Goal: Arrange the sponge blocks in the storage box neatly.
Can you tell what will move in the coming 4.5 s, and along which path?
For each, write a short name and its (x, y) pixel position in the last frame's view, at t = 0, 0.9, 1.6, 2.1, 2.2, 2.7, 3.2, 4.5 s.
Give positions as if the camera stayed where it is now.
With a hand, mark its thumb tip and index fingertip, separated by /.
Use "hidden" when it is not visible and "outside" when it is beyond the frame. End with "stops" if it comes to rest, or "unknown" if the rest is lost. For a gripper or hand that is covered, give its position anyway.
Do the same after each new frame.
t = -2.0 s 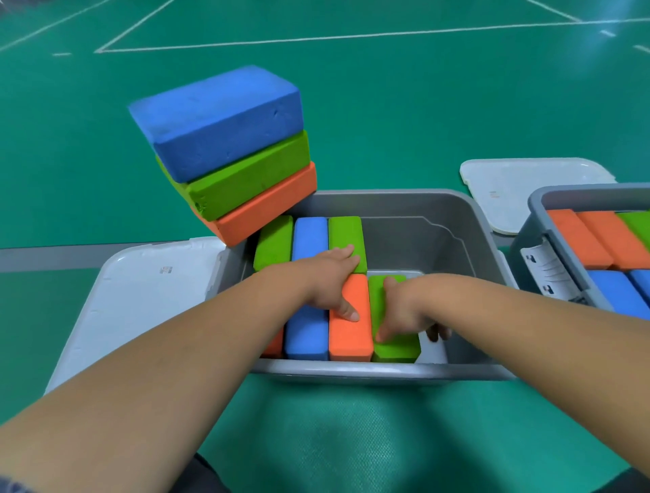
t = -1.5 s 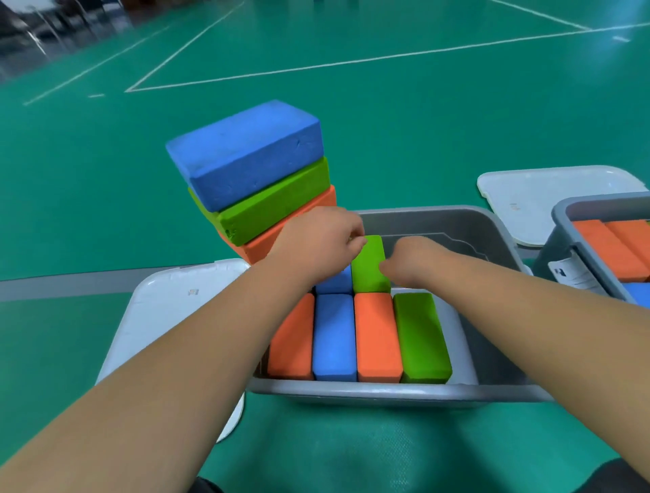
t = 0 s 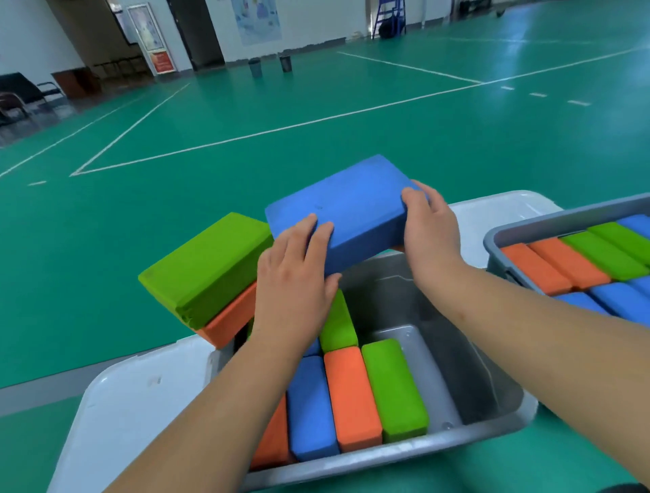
blue sponge block: (343, 211) (366, 292) (363, 327) stops
green sponge block: (206, 266) (206, 266) (206, 266) (221, 263) (220, 264) (225, 249) (366, 252) (434, 380)
left hand: (334, 277)/(321, 228) (382, 370)/(340, 317) (333, 336)/(322, 335) (240, 296)/(204, 252) (237, 305)/(203, 254) (236, 294)/(211, 242) (358, 305)/(343, 241) (390, 364)/(373, 310)
right hand: (409, 193)/(404, 180) (360, 299)/(361, 272) (370, 331)/(375, 336) (322, 305)/(328, 311) (320, 303)/(326, 311) (303, 264)/(326, 248) (411, 220)/(413, 225) (421, 398)/(417, 329)

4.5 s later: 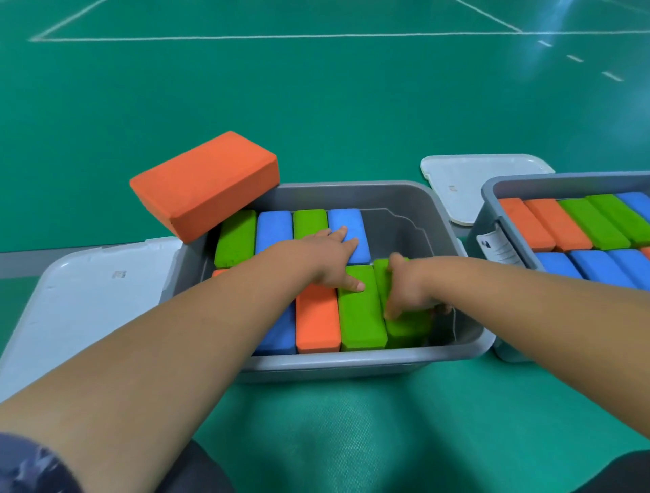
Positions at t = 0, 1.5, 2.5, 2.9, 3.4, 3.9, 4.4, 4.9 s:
orange sponge block: (206, 184) (261, 161) (425, 160) (414, 181) (396, 214) (380, 229) (380, 228) (378, 222)
left hand: (362, 286)/(355, 236) (261, 222)/(249, 159) (386, 282)/(346, 232) (397, 288)/(349, 235) (396, 289)/(350, 236) (381, 291)/(348, 242) (342, 302)/(339, 244) (341, 303)/(339, 244)
right hand: (386, 319)/(396, 258) (333, 164)/(358, 167) (462, 125)/(487, 117) (428, 154)/(461, 139) (389, 217)/(415, 202) (393, 251)/(390, 243) (387, 257)/(386, 256) (358, 262)/(387, 259)

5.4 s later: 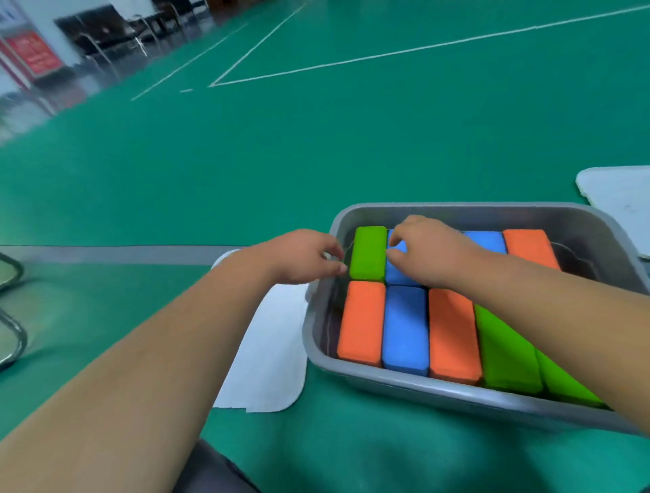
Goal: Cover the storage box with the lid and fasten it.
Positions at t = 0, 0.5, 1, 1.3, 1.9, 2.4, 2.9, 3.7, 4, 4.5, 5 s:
white plastic box lid: (262, 341) (262, 341) (239, 326) (201, 304) (221, 178) (202, 92) (513, 65) (471, 243) (462, 240) (448, 228) (467, 230)
left hand: (345, 267)/(341, 256) (210, 375)/(216, 366) (215, 410)/(220, 410) (179, 342)/(177, 333) (199, 111)/(200, 87) outside outside (329, 249)/(323, 258) (333, 261)/(324, 253) (329, 264)/(322, 274) (334, 262)/(310, 245)
right hand: (391, 251)/(396, 252) (232, 339)/(232, 332) (238, 369)/(245, 365) (218, 300)/(222, 295) (280, 119)/(317, 103) (412, 18)/(410, 40) outside (442, 265)/(444, 245) (398, 276)/(413, 237) (394, 284)/(409, 236) (405, 269)/(418, 234)

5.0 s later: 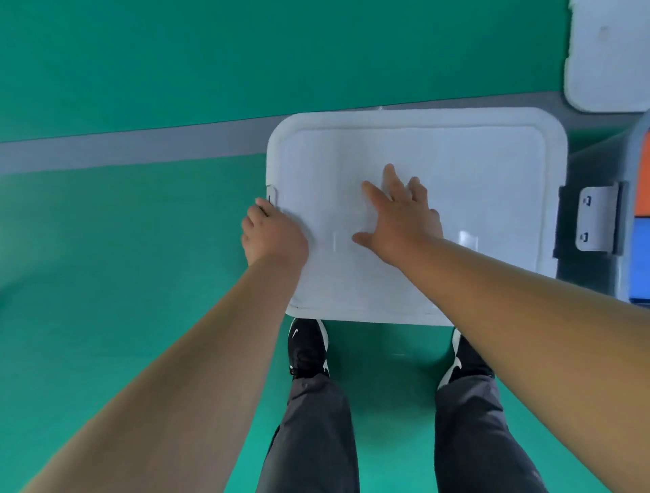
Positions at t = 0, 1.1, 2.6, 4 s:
white plastic box lid: (416, 217) (424, 208) (430, 214) (430, 214)
white plastic box lid: (611, 53) (611, 53) (611, 53) (630, 40)
left hand: (286, 225)/(255, 200) (497, 256)/(487, 171) outside (604, 72)/(610, 66)
right hand: (357, 233)/(369, 180) (539, 220)/(564, 200) outside outside

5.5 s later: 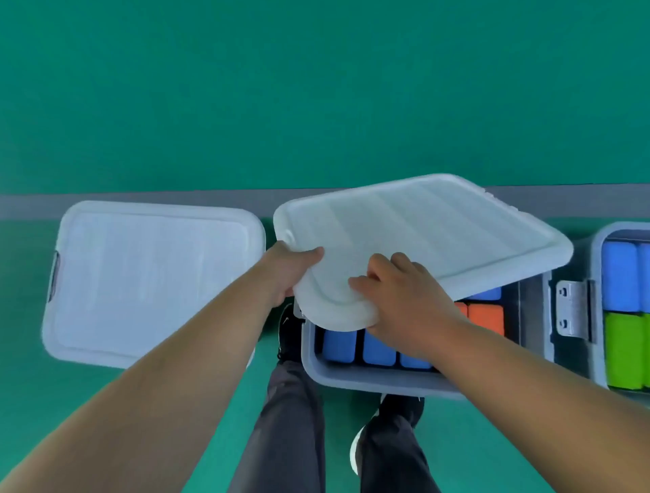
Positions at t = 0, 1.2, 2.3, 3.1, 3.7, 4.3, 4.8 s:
white plastic box lid: (416, 247) (412, 302) (424, 298) (503, 299) (499, 299) (485, 303) (551, 308)
left hand: (326, 250)/(314, 253) (321, 310)/(292, 283) (308, 300)/(301, 291) (505, 348)/(476, 260) (502, 346)/(480, 262) (499, 343)/(479, 261) (504, 326)/(486, 270)
right hand: (374, 322)/(359, 290) (364, 306)/(376, 258) (366, 303)/(377, 258) (539, 306)/(563, 289) (536, 307)/(558, 292) (554, 308)/(547, 303) (563, 310)/(553, 306)

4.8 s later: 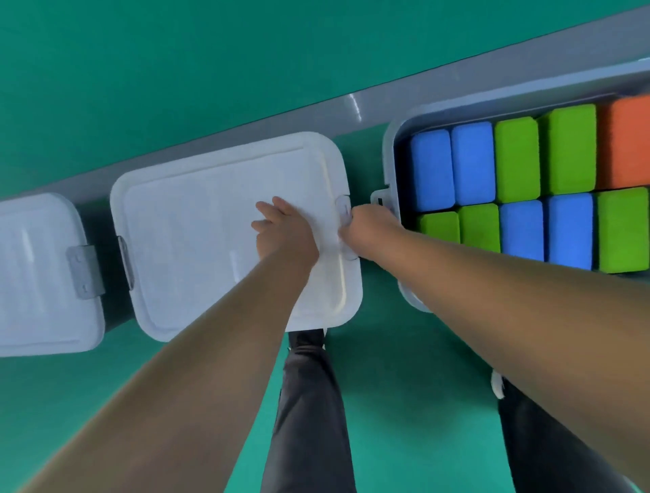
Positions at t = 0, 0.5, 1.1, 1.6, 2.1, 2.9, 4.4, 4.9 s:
white plastic box lid: hidden outside outside outside outside outside (570, 187) (570, 186)
left hand: (299, 254)/(274, 200) (649, 191)/(647, 162) outside outside outside outside (405, 211)/(378, 211) (413, 212)/(375, 205)
right hand: (350, 225)/(355, 222) outside outside outside outside outside (465, 220)/(474, 143) (467, 221)/(475, 145)

